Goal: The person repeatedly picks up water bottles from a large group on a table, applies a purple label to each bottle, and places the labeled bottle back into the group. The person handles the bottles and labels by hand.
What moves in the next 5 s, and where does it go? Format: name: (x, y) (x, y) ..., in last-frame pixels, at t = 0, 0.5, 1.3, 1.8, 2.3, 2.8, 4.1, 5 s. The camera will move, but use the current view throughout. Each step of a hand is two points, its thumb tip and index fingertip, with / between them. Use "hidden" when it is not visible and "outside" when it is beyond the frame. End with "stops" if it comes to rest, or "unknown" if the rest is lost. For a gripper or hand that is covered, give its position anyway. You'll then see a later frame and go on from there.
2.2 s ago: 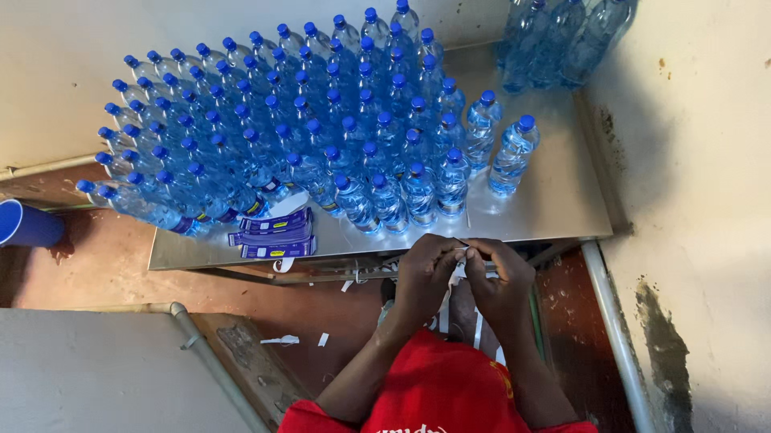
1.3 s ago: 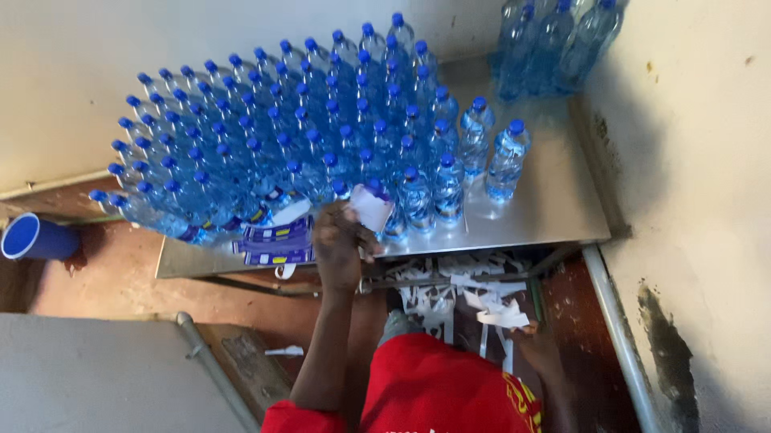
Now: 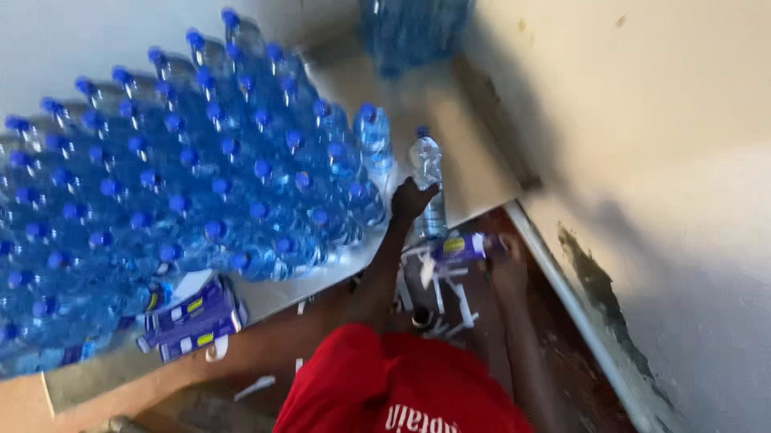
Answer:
water bottle with blue cap: (428, 186) (421, 202) (421, 202) (421, 202) (417, 203) (415, 224) (413, 291) (221, 304)
purple label: (464, 249) (422, 222) (427, 232) (427, 231) (420, 230) (412, 244) (416, 337) hidden
left hand: (448, 188)/(414, 182) (436, 228)/(419, 212) (404, 222)/(404, 237) (405, 221)/(407, 231) (395, 225)/(397, 228) (399, 240)/(400, 240) (388, 265)/(402, 267) (254, 301)/(206, 295)
right hand: (483, 248)/(494, 244) (439, 218)/(448, 227) (451, 214)/(457, 220) (448, 213)/(457, 221) (435, 224)/(433, 228) (411, 226)/(424, 226) (393, 296)/(397, 259) (393, 267)/(384, 243)

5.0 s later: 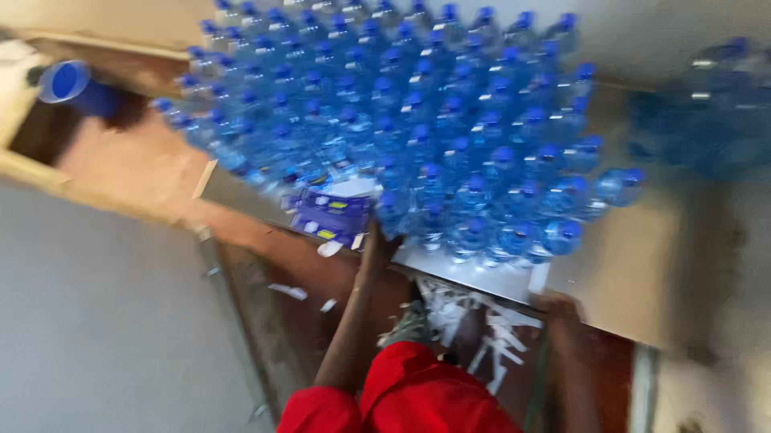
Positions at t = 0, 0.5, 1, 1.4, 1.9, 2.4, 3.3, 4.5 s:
purple label: hidden (342, 198) (346, 198) (377, 246) (491, 342) (508, 369) (526, 376) (615, 428)
left hand: (412, 232)/(387, 199) (378, 201)/(374, 192) (365, 186)/(356, 194) (368, 250)/(358, 228) (486, 323)/(477, 310) (506, 346)/(509, 339) (531, 350)/(530, 348) (571, 406)/(566, 376)
right hand: (538, 308)/(547, 284) (526, 301)/(531, 295) (538, 319)/(542, 315) (462, 296)/(457, 269) (519, 343)/(510, 343) (545, 368)/(535, 365) (553, 397)/(545, 391) outside

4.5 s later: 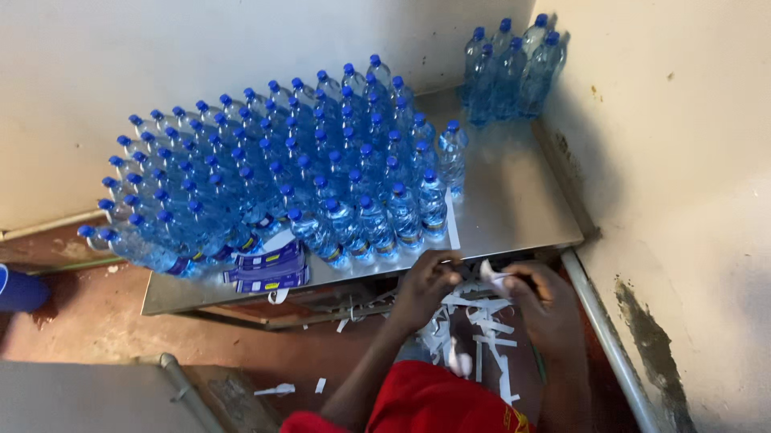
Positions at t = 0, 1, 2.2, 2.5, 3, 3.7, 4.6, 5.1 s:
water bottle with blue cap: (452, 156) (452, 156) (450, 157) (451, 149) (498, 218) (496, 218) (496, 218) (493, 224)
purple label: (495, 279) (453, 263) (583, 315) (592, 397) (526, 251) (490, 251) (488, 242) (484, 248)
left hand: (460, 281)/(459, 272) (424, 260)/(427, 260) (484, 145)/(429, 137) (470, 141)/(432, 128) (523, 202)/(491, 198) (479, 226)/(474, 229) (476, 220)/(474, 231) (470, 222)/(464, 227)
right hand: (513, 285)/(510, 280) (529, 265)/(510, 270) (607, 312)/(617, 310) (623, 379)/(639, 376) (540, 251)/(544, 255) (505, 240)/(522, 246) (509, 226)/(512, 232) (493, 249)/(501, 255)

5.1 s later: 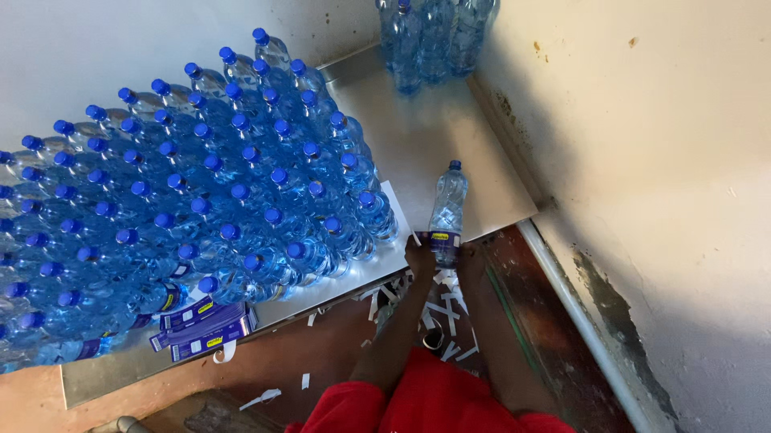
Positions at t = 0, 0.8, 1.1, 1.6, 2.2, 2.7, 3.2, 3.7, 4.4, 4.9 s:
water bottle with blue cap: (447, 212) (446, 235) (456, 249) (447, 292) (382, 249) stops
purple label: (442, 241) (439, 265) (446, 288) (447, 343) hidden hidden hidden hidden hidden hidden
water bottle with blue cap: (406, 51) (406, 51) (406, 51) (406, 51) (406, 51) (406, 51) (403, 55) (398, 73) (411, 150) (405, 153)
water bottle with blue cap: (436, 42) (436, 42) (436, 42) (436, 42) (436, 42) (436, 42) (433, 55) (430, 80) (446, 169) (450, 166)
left hand: (423, 222)/(416, 225) (425, 244)/(424, 251) (422, 256)/(428, 267) (428, 270)/(439, 272) (368, 297)/(371, 309) (338, 326)/(345, 328) (363, 360)/(374, 365) (329, 356)/(337, 360) (338, 339)/(341, 343) (343, 337)/(354, 342)
right hand: (452, 239)/(461, 242) (417, 225)/(451, 226) (449, 241)/(461, 236) (434, 291)/(441, 285) (352, 269)/(383, 226) (399, 142)/(417, 103) (372, 19)/outside (390, 55)/(390, 38) (423, 147)/(421, 116) outside

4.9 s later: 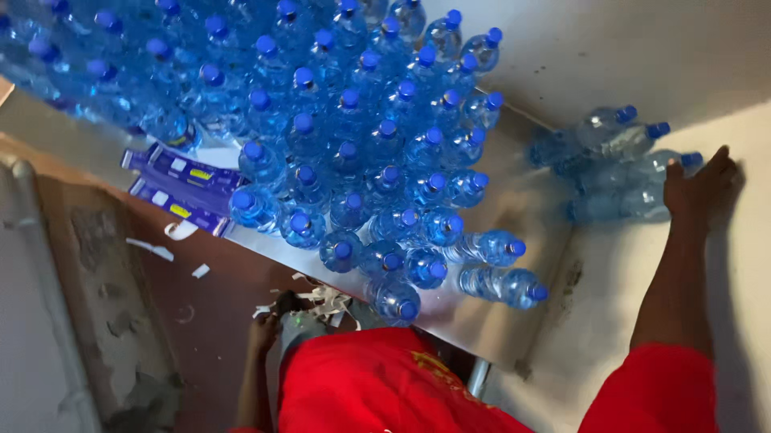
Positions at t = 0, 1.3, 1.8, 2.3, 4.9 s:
water bottle with blue cap: (636, 172) (525, 245) stops
water bottle with blue cap: (626, 204) (559, 267) stops
water bottle with blue cap: (612, 152) (612, 152) (581, 159) (553, 166) hidden
left hand: (282, 308)/(285, 318) (283, 309)/(283, 313) (272, 317)/(275, 319) (262, 324)/(265, 328) (128, 174)/(114, 149)
right hand: (673, 157)/(733, 143) (567, 232)/(568, 225) unknown

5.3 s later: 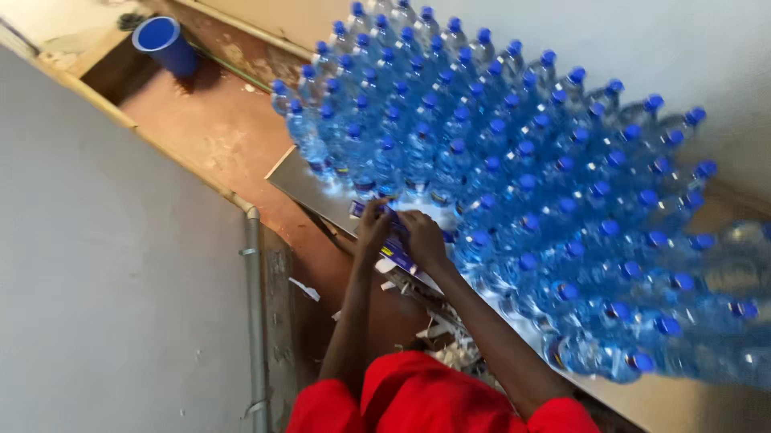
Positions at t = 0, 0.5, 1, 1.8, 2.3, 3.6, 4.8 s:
purple label: (395, 224) (391, 208) (436, 250) (469, 264) (546, 307) (498, 315) (581, 359)
left hand: (394, 211)/(393, 193) (361, 212)/(356, 207) (427, 233)/(428, 238) (450, 263)/(447, 268) (442, 313)/(443, 296) (501, 324)/(509, 321) outside/(609, 430)
right hand: (379, 221)/(386, 204) (390, 194)/(399, 200) (443, 255)/(443, 258) (477, 284)/(476, 284) (580, 313)/(580, 309) (513, 326)/(511, 310) outside/(606, 401)

